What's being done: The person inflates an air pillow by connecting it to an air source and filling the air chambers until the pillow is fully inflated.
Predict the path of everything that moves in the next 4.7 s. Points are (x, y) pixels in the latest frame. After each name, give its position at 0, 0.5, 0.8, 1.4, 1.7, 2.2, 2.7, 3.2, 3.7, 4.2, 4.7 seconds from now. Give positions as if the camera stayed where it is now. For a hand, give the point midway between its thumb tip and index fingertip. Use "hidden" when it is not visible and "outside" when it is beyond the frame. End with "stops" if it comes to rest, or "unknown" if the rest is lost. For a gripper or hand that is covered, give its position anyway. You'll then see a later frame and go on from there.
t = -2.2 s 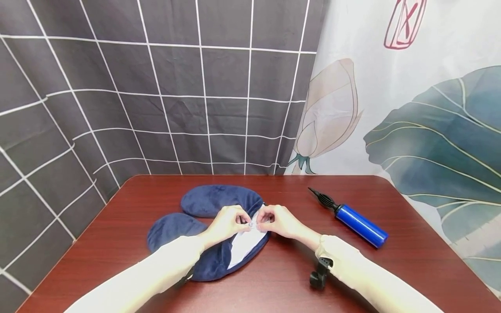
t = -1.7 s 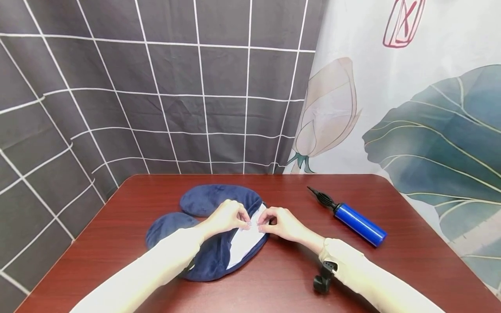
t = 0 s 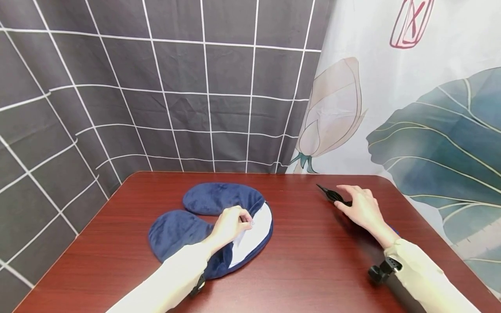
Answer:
blue hand air pump: (356, 214) (361, 215) (362, 215) (353, 212) (337, 211) (312, 222) (307, 233) (308, 236) stops
right hand: (341, 195) (350, 204) (353, 207) (343, 204) (327, 203) (301, 219) (297, 233) (300, 238) (299, 239) stops

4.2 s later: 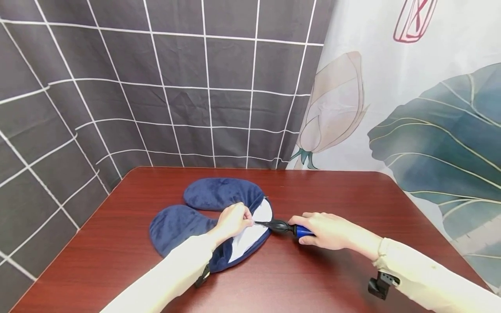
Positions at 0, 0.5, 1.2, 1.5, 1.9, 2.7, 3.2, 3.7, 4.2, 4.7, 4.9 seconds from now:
navy inflatable neck pillow: (214, 225) (215, 225) (208, 222) (206, 221) stops
blue hand air pump: (307, 232) (305, 232) (296, 223) (295, 222) (291, 221) (295, 218) (295, 218) (307, 217) (325, 215) (303, 215) (295, 215)
left hand: (254, 224) (253, 224) (244, 220) (242, 219) (239, 218) (271, 214) (280, 219) stops
right hand: (298, 235) (296, 234) (287, 226) (284, 226) (284, 224) (293, 220) (294, 222) (312, 219) (337, 216) (306, 217) (296, 216)

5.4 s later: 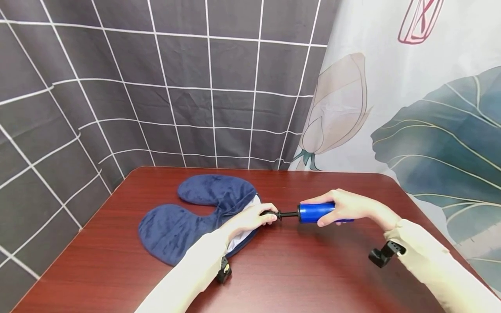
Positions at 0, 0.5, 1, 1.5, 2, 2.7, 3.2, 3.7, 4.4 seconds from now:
blue hand air pump: (308, 213) (323, 212) (302, 214) (299, 215) (322, 213) (304, 216) (297, 216) (321, 214) (304, 217)
right hand: (314, 215) (334, 213) (306, 216) (303, 216) (335, 214) (307, 217) (300, 216) (333, 214) (309, 217)

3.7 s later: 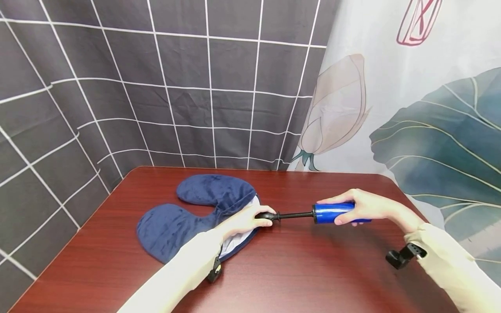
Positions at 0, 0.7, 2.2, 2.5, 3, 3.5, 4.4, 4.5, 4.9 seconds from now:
blue hand air pump: (319, 214) (303, 217) (314, 218) (300, 218) (297, 219) (322, 217) (292, 218) (292, 218) (305, 216)
right hand: (331, 214) (308, 217) (327, 216) (307, 216) (305, 218) (341, 217) (299, 217) (298, 217) (318, 216)

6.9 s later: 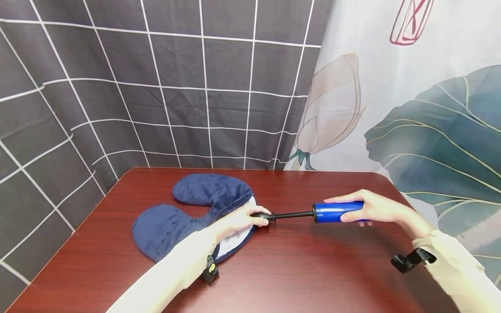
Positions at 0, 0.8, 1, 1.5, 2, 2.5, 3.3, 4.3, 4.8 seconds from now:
blue hand air pump: (318, 213) (292, 216) (288, 217) (302, 215) (318, 214) (299, 216) (292, 218) (304, 216) (288, 219)
right hand: (337, 212) (300, 214) (295, 216) (315, 215) (338, 213) (310, 215) (298, 219) (313, 218) (291, 220)

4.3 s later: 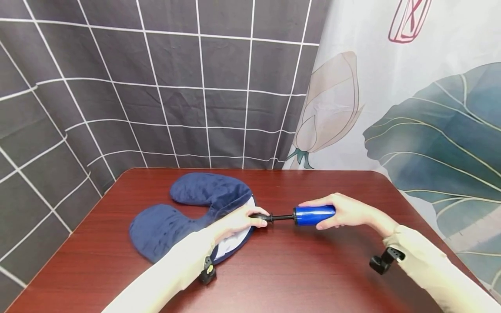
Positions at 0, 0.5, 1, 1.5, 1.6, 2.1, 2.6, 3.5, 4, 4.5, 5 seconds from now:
blue hand air pump: (303, 216) (288, 218) (306, 216) (313, 217) (307, 216) (287, 219) (304, 216) (294, 217) (290, 218) (314, 214) (303, 214)
right hand: (312, 217) (290, 220) (319, 219) (328, 218) (320, 218) (290, 219) (318, 217) (301, 217) (296, 218) (331, 215) (314, 215)

